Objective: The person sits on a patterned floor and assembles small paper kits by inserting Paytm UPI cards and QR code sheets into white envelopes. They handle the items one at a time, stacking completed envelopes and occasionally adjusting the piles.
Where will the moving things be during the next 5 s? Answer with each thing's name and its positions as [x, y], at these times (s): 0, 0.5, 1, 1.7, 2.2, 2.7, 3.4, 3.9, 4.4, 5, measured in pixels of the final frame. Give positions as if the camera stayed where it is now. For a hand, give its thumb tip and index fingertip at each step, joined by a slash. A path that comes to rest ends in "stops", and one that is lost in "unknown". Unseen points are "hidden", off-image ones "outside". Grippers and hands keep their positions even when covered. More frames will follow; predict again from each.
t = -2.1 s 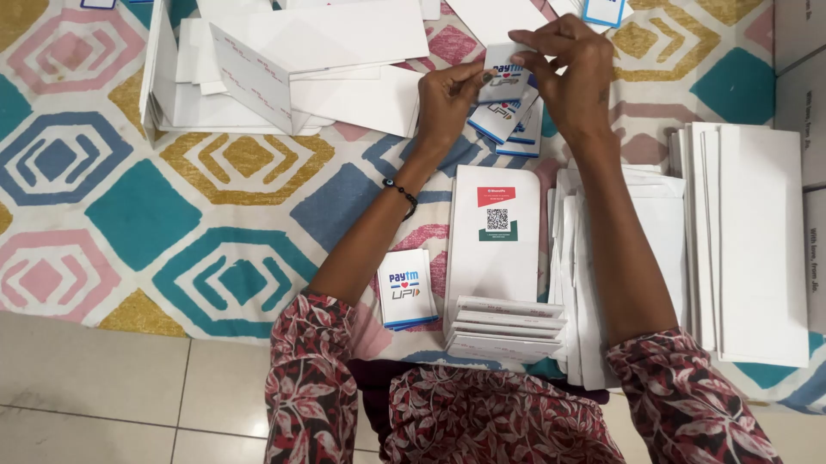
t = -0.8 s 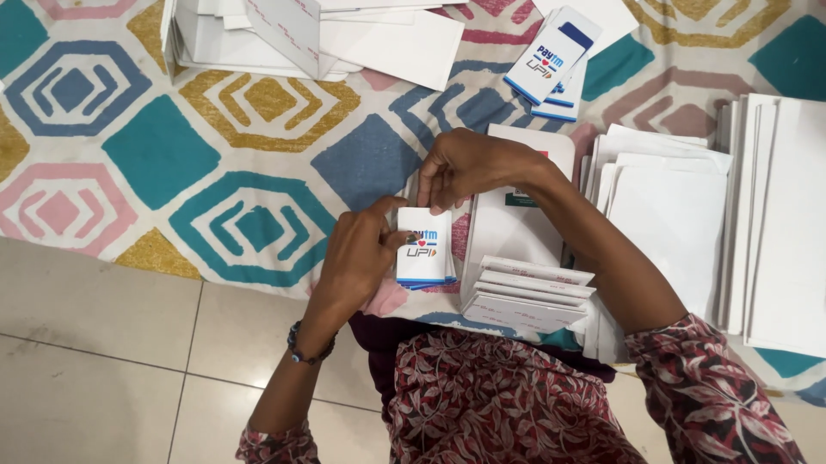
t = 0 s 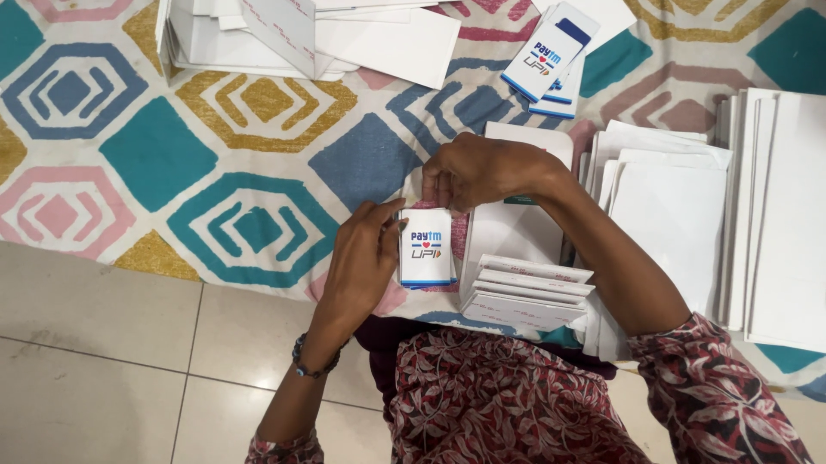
white Paytm UPI card: [541, 61] [551, 52] [593, 36] [532, 21] [528, 13] [528, 12] [527, 24] hidden hidden hidden
white Paytm UPI card: hidden hidden hidden [572, 42] [599, 45] [606, 42] [552, 30] [530, 14] [517, 25] [440, 141]
small dark blue card: [573, 31] hidden hidden [611, 26] [632, 20] [655, 13] stops
left hand: [392, 223]/[401, 201] [433, 146]/[440, 129] [514, 52]/[525, 27] [516, 29]/[523, 41] [507, 24]/[520, 36] [505, 22]/[520, 28] [516, 37]/[526, 33] [501, 20]/[510, 7] [490, 33]/[491, 33] [403, 135]/[409, 139]
right hand: [461, 213]/[434, 198] [538, 68]/[577, 4] [587, 51]/[627, 2] [589, 54]/[628, 1] [584, 64]/outside [590, 65]/[641, 12] [565, 18]/outside outside [549, 7]/outside [461, 111]/[453, 86]

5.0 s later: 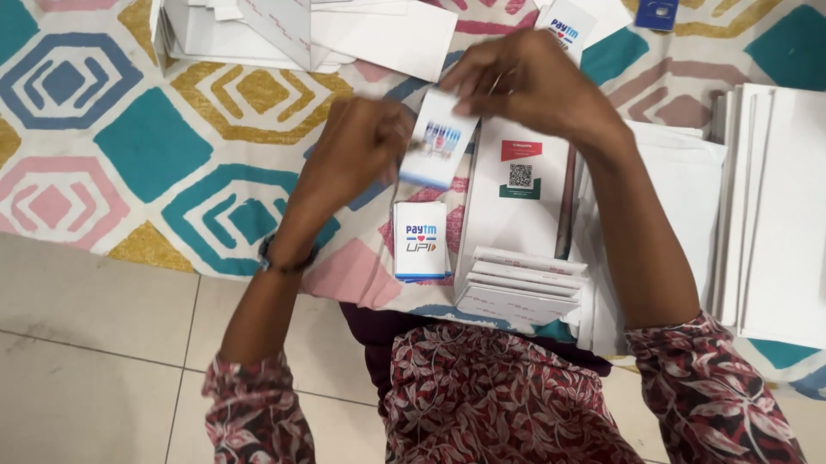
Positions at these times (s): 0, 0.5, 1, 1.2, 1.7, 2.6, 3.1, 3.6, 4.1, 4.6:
white Paytm UPI card: [439, 139] [416, 241] [418, 240] [419, 239] [421, 241] [418, 234] stops
white Paytm UPI card: [565, 28] [565, 28] [565, 28] [565, 28] [565, 28] [551, 36] [543, 20] [503, 14] [502, 8] [503, 27]
white Paytm UPI card: hidden hidden hidden hidden hidden hidden hidden [566, 42] outside [532, 18]
left hand: [402, 134]/[408, 138] [396, 240]/[385, 253] [383, 229]/[385, 227] [381, 223]/[388, 221] [384, 222]/[392, 217] [484, 95]/[490, 85] [493, 45]/[502, 25] [489, 35]/[495, 40] [481, 29]/[494, 32] [494, 38]/[509, 37]
right hand: [460, 109]/[452, 84] [427, 215]/[417, 204] [444, 211]/[429, 199] [447, 211]/[431, 198] [452, 222]/[433, 203] [543, 62]/outside [568, 0]/outside [559, 64]/[599, 11] outside outside

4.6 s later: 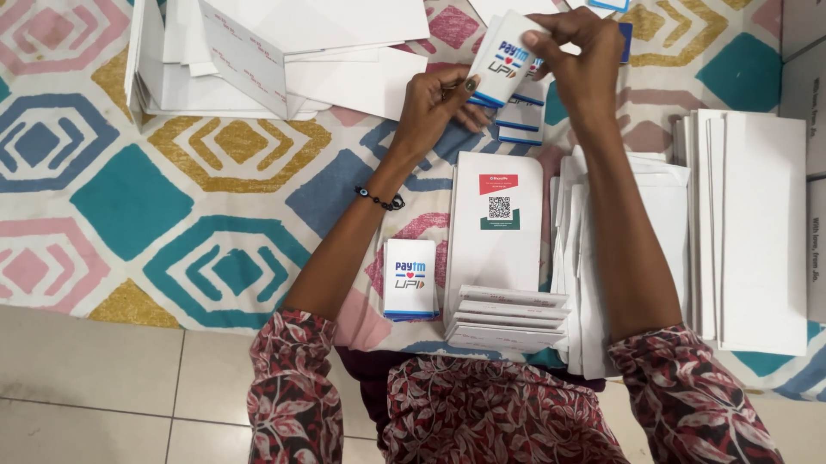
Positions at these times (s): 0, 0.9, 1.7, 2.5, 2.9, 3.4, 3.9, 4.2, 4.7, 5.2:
white Paytm UPI card: [510, 59] [437, 141] [415, 272] stops
white Paytm UPI card: [528, 78] [528, 78] [528, 78] [549, 70] [500, 83] [485, 60] [486, 56] [489, 62] hidden hidden
white Paytm UPI card: hidden hidden [529, 97] [529, 97] [529, 97] [537, 82] [548, 73] [564, 46] [502, 61] [492, 64]
left hand: [474, 80]/[488, 78] [406, 145]/[410, 115] [399, 279]/[387, 226] [485, 94]/[491, 66] [493, 81]/[498, 70] [473, 60]/[481, 68] [464, 57]/[481, 60] [469, 59]/[480, 66] [478, 68]/[489, 58] [470, 64]/[474, 66]
right hand: [527, 32]/[532, 18] [478, 113]/[463, 98] [430, 240]/[431, 230] [548, 77]/[567, 34] [526, 43]/[522, 38] [536, 112]/[551, 46] [538, 109]/[575, 41] [577, 43]/[581, 28] [512, 52]/[520, 16] [525, 44]/[501, 22]

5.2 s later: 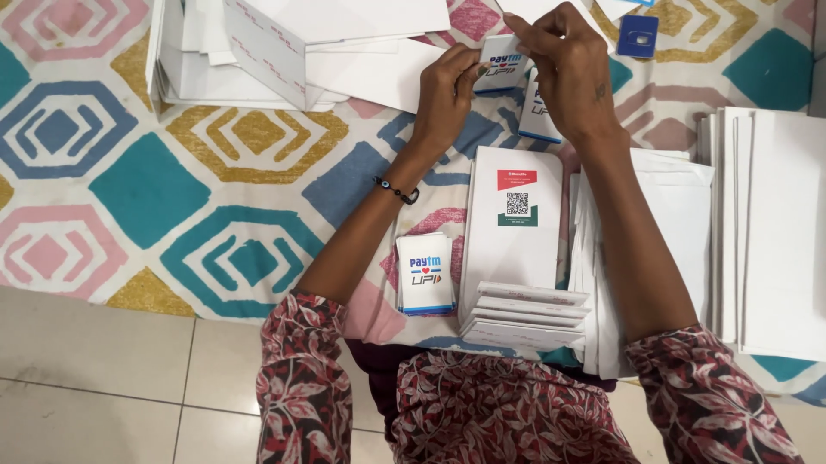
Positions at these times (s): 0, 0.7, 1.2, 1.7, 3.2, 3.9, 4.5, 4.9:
white Paytm UPI card: [502, 64] [423, 256] [426, 263] stops
white Paytm UPI card: [541, 110] [541, 110] [541, 110] [545, 107] [501, 34] [467, 12] hidden hidden
blue-bordered Paytm UPI card: hidden hidden hidden hidden outside [490, 29] [496, 37] [498, 36]
left hand: [480, 64]/[484, 65] [405, 249]/[414, 213] [409, 257]/[415, 220] [485, 114]/[490, 82] [492, 60]/[493, 45] [468, 51]/[479, 40] [484, 54]/[489, 49] [483, 51]/[490, 47]
right hand: [536, 45]/[512, 21] [443, 217]/[435, 211] [442, 226]/[450, 218] [551, 132]/[577, 64] outside [516, 56]/[500, 38] outside outside

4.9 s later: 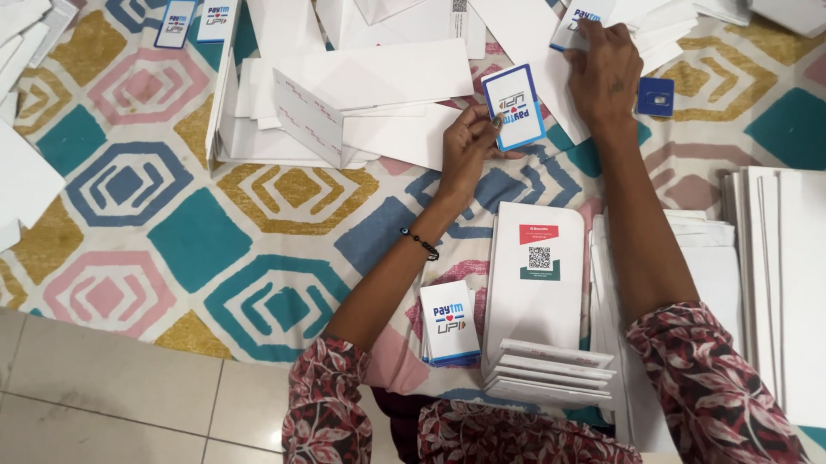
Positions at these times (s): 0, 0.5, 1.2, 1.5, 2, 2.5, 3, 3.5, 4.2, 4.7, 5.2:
blue-bordered Paytm UPI card: [514, 108] [516, 112] [464, 278] [446, 315] [451, 320] [453, 323] stops
white Paytm UPI card: [581, 23] [588, 33] [587, 78] [587, 78] [587, 78] [587, 78] [598, 49] [602, 35] [604, 92] [526, 132] [525, 145]
blue-bordered Paytm UPI card: hidden hidden hidden hidden hidden hidden hidden outside [534, 127] [550, 112] [565, 99]
left hand: [500, 122]/[506, 117] [500, 120]/[508, 116] [446, 289]/[452, 290] [429, 323]/[415, 323] [477, 367]/[430, 328] [480, 373]/[434, 324] [488, 6]/outside outside [504, 150]/[504, 105] [478, 132]/[480, 116] [453, 118]/[467, 104]
right hand: [570, 55]/[585, 27] [568, 66]/[613, 6] [477, 248]/[469, 240] [453, 291]/[445, 280] [463, 298]/[431, 272] [464, 294]/[440, 267] [563, 88]/[594, 28] [569, 72]/[587, 34] [634, 54]/[631, 42] [508, 113]/[512, 74] [576, 96]/[590, 60]

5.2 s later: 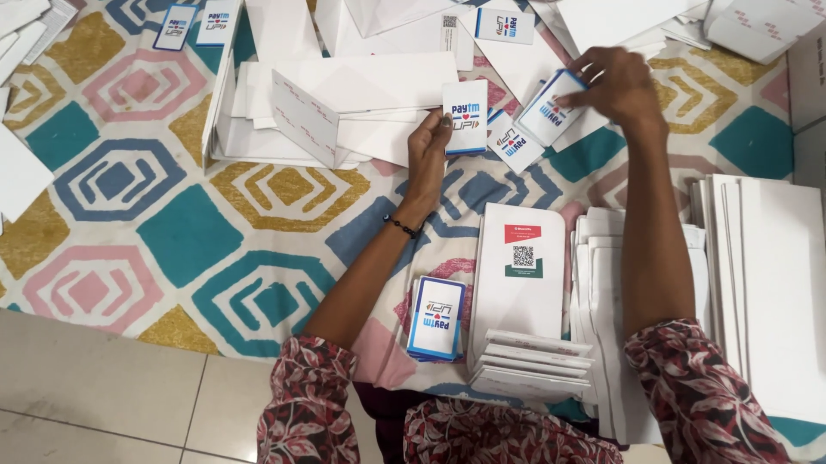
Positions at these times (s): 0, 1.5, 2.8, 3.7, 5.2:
blue-bordered Paytm UPI card: [552, 107] [547, 101] [547, 101] [535, 84] [458, 90]
white Paytm UPI card: [465, 116] [458, 121] [437, 318] stops
white Paytm UPI card: [505, 26] [505, 26] hidden hidden [509, 79]
left hand: [449, 121]/[461, 108] [433, 124]/[443, 108] [409, 271]/[403, 245] [490, 114]/[486, 90] [441, 98]/[445, 82]
right hand: [563, 104]/[575, 72] [471, 124]/[479, 120] [470, 172]/[467, 160] [546, 89]/[560, 70] [518, 78]/[527, 54]

